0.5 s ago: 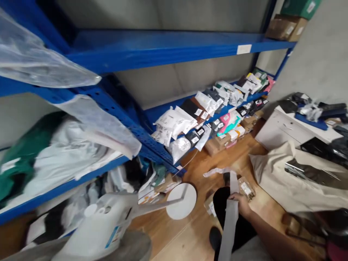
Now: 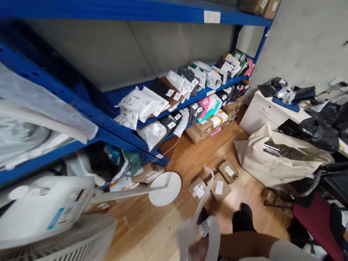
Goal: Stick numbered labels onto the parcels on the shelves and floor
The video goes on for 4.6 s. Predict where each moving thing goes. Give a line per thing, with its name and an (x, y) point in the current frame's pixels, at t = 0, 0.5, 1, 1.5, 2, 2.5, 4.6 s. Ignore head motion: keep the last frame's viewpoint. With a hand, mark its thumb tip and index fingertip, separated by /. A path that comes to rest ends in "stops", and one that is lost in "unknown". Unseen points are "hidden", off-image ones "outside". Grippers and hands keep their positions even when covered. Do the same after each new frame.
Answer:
strip of white numbered labels: (222, 206) (238, 217) (236, 194) (235, 189) (234, 194) (235, 200) (219, 215)

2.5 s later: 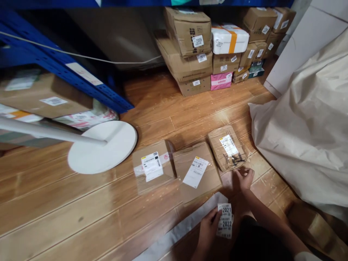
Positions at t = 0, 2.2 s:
strip of white numbered labels: (225, 220) outside
left hand: (221, 210)/(224, 213) outside

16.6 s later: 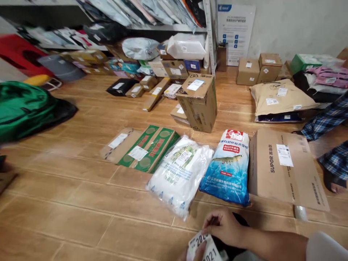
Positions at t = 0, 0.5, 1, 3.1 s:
strip of white numbered labels: (204, 248) (168, 258) outside (77, 255)
right hand: (196, 236)/(201, 232) (224, 204)/(224, 209) (131, 260)/(145, 245) (58, 251)/(86, 235)

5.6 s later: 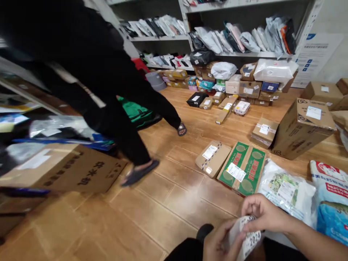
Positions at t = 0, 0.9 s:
strip of white numbered labels: (247, 236) (208, 184)
left hand: (242, 235)/(240, 224) (208, 169)/(208, 181)
right hand: (245, 236)/(242, 220) (210, 170)/(213, 172)

